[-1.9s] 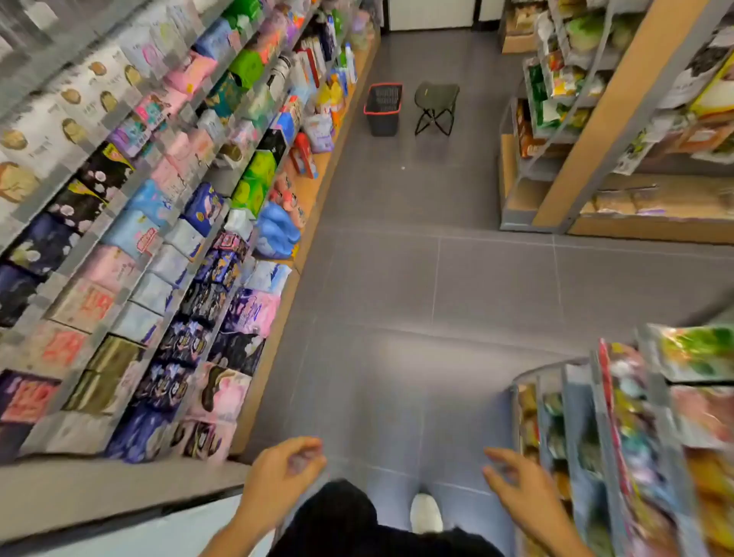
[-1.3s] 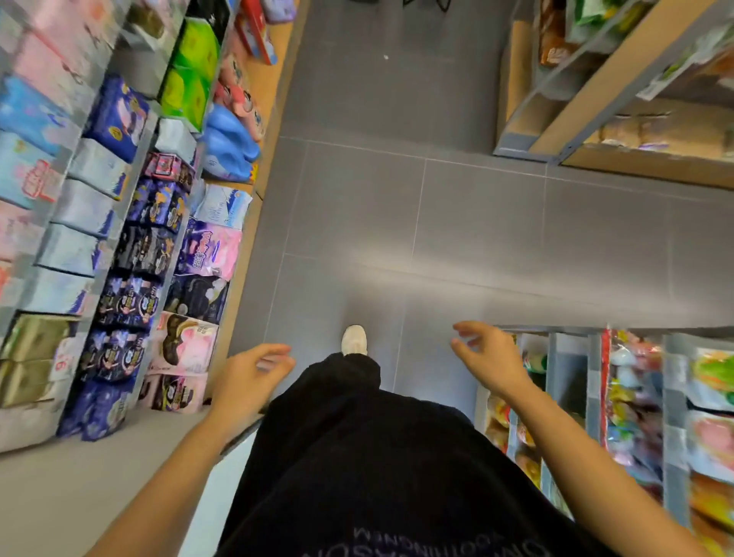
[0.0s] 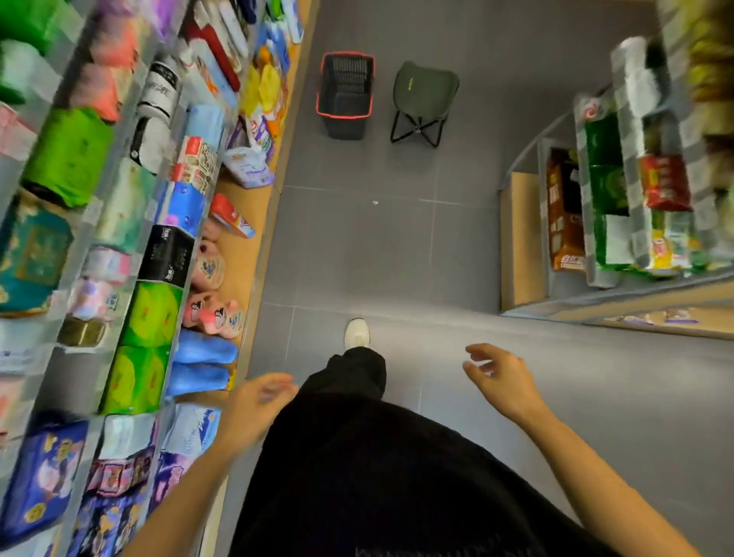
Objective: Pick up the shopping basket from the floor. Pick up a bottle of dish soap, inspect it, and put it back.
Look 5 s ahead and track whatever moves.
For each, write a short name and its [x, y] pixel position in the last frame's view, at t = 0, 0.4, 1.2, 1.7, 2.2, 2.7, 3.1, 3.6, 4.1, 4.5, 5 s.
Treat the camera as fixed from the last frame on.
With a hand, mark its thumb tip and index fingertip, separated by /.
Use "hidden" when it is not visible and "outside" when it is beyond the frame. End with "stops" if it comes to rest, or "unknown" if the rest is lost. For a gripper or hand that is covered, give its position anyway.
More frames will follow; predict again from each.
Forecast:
orange dish soap pump bottle: hidden hidden [270, 69] [270, 69] [270, 69] [270, 69] [270, 69] [275, 73] [295, 36] [307, 41] [332, 44]
left hand: [293, 392]/[293, 384] [317, 210]/[318, 201] [351, 23]/[347, 26] outside outside outside [329, 3]/[328, 11] [299, 61]/[293, 65] [311, 37]/[290, 30] [322, 27]/[299, 29] [343, 27]/[327, 24]
right hand: [466, 364]/[467, 351] [472, 251]/[474, 247] outside outside outside outside [281, 18]/[270, 20] [270, 57]/[263, 55] outside [300, 1]/outside [325, 2]/outside

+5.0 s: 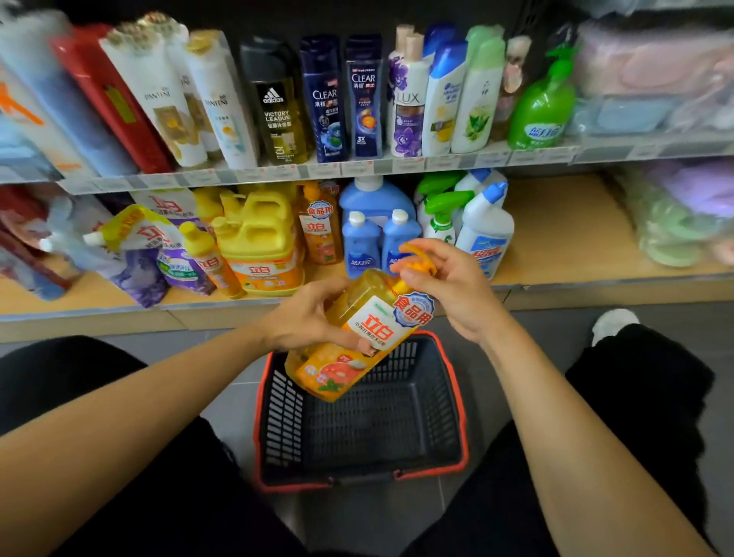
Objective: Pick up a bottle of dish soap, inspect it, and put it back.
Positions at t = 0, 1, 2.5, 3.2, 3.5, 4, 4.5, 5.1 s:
orange dish soap pump bottle: [358, 331] [362, 338] [379, 305] [356, 294] [361, 289] [371, 296] [358, 304] [371, 302]
left hand: [367, 344]/[371, 299] [369, 373]/[339, 316] [364, 320]/[342, 271] [341, 295]/[350, 280] [343, 281]/[342, 235] [354, 302]/[363, 280] [358, 289]/[336, 277] [334, 288]/[346, 273]
right hand: [401, 270]/[403, 245] [395, 304]/[408, 272] [394, 314]/[399, 278] [359, 337]/[360, 264] [356, 309]/[365, 254] [360, 309]/[369, 259] [354, 327]/[356, 270] [365, 303]/[372, 247]

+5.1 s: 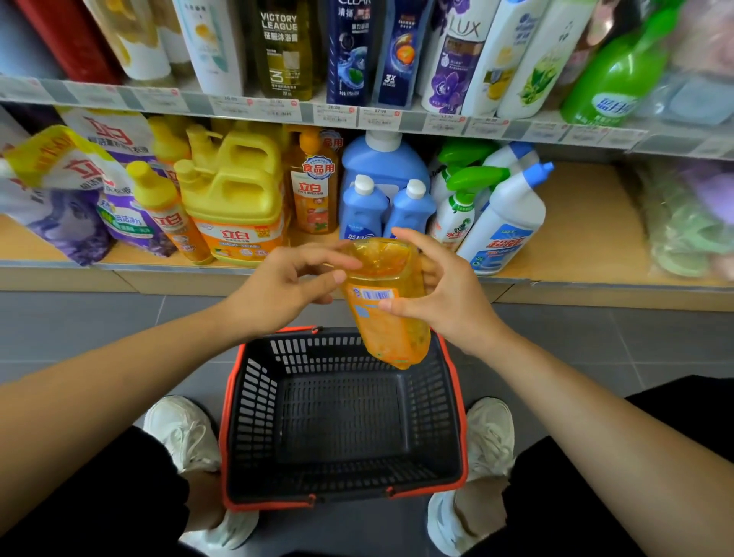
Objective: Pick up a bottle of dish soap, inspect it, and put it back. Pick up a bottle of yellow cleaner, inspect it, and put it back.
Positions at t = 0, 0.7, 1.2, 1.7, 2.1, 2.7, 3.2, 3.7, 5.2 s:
black shopping basket with red rim: [343, 417] [343, 417] [343, 417] [343, 417] [337, 461] [339, 447] stops
orange dish soap pump bottle: [387, 301] [381, 271] [356, 269] [305, 268] [290, 304] [284, 326] stops
yellow cleaner jug with orange label: [234, 212] [234, 212] [234, 212] [234, 212] [234, 212] [234, 212] [234, 212] [255, 219] [368, 277]
left hand: [341, 279]/[358, 261] [323, 371]/[325, 349] [279, 263]/[281, 284] [288, 228]/[290, 242] [278, 280]/[279, 287] [271, 305]/[257, 310] [171, 204]/[158, 164] [161, 211]/[143, 166] [328, 251]/[342, 219]
right hand: [380, 303]/[395, 230] [409, 228]/[422, 227] [411, 271]/[406, 276] [353, 337]/[352, 317] [355, 395]/[337, 362] [324, 352]/[324, 336] [235, 208]/[240, 158] [261, 194]/[268, 194] [376, 244]/[388, 232]

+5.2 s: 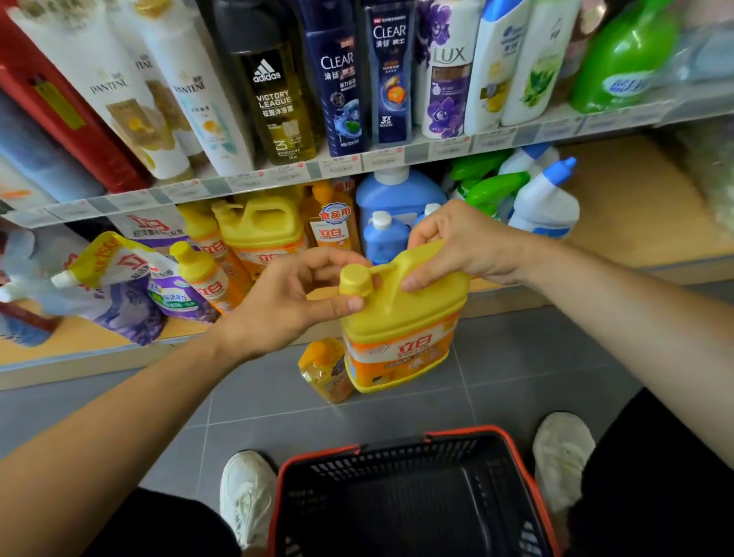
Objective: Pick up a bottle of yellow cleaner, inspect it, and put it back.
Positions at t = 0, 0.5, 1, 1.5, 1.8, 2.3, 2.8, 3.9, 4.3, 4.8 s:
yellow cleaner jug with orange label: [401, 322] [393, 304] [397, 306] [397, 301] [396, 304] [397, 300] [395, 261] [380, 303] [377, 295] [379, 288]
left hand: [356, 304]/[365, 268] [365, 259]/[359, 241] [376, 271]/[378, 271] [341, 252]/[357, 224] [347, 260]/[355, 226] [347, 253]/[352, 221] [357, 319]/[346, 269] [387, 319]/[370, 237] [364, 273]/[371, 232] [351, 286]/[346, 247]
right hand: [402, 290]/[413, 272] [377, 271]/[405, 265] [380, 288]/[396, 268] [392, 268]/[404, 252] [397, 264]/[409, 242] [400, 258]/[410, 234] [440, 207]/[438, 196] [387, 336]/[370, 252] [390, 317]/[380, 260] [380, 312]/[387, 258]

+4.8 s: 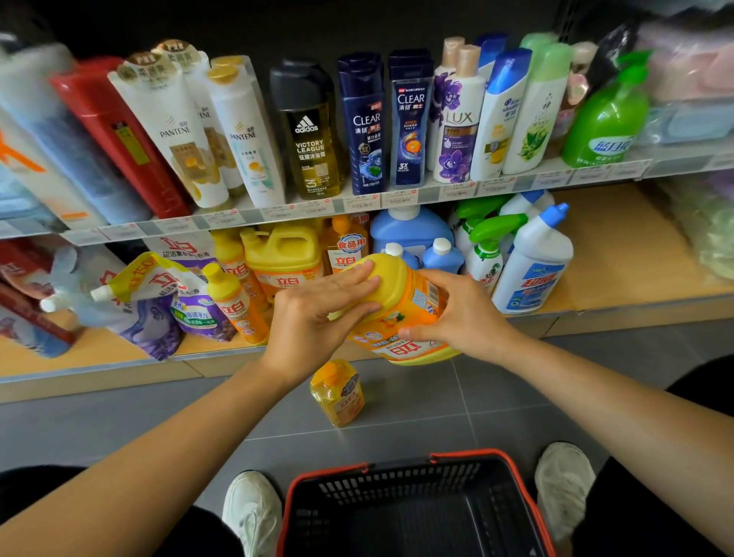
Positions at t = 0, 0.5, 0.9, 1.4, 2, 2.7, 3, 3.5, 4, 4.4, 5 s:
yellow cleaner jug with orange label: [396, 310] [381, 316] [384, 309] [401, 298] [398, 288] [405, 302] [401, 339] [400, 376] [412, 378] stops
left hand: [373, 306]/[370, 272] [367, 279]/[371, 273] [358, 288]/[370, 259] [335, 289]/[340, 256] [379, 340]/[377, 331] [375, 317]/[358, 297] [403, 326]/[389, 307] [419, 361]/[417, 348] [411, 376]/[416, 348] [318, 285]/[302, 247] [305, 324]/[306, 272]
right hand: [396, 332]/[402, 284] [394, 345]/[397, 280] [401, 336]/[404, 273] [415, 311]/[419, 262] [420, 288]/[418, 262] [448, 323]/[458, 290] [458, 332]/[459, 327] [435, 278]/[440, 239] [433, 285]/[439, 241] [415, 284]/[432, 241] [314, 272]/[313, 238]

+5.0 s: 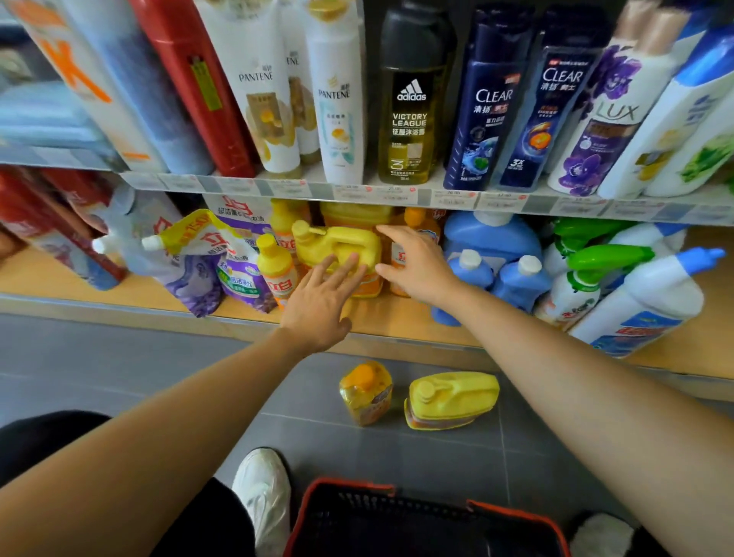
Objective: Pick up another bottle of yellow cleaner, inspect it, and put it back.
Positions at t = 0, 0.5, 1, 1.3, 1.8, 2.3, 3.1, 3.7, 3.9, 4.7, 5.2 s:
yellow cleaner jug with orange label: [341, 253] [336, 269] [380, 296] [428, 342] [454, 382] [452, 392] [438, 393] [430, 341] [433, 344] [414, 371] [420, 368]
left hand: [352, 319]/[364, 262] [298, 295]/[305, 282] [326, 293]/[325, 254] [380, 281]/[401, 251] [417, 323]/[430, 284] [432, 335]/[433, 326] [407, 343]/[420, 316] [390, 401]/[379, 335] [388, 401]/[367, 339] [410, 421]/[405, 331] [407, 369]/[405, 309]
right hand: [375, 267]/[381, 227] [335, 273]/[347, 257] [365, 273]/[389, 270] [438, 287]/[449, 283] [470, 336]/[474, 322] [443, 351]/[484, 368] [427, 360]/[458, 351] [490, 289]/[510, 321] [502, 277]/[505, 301] [427, 425]/[407, 329] [435, 399]/[428, 335]

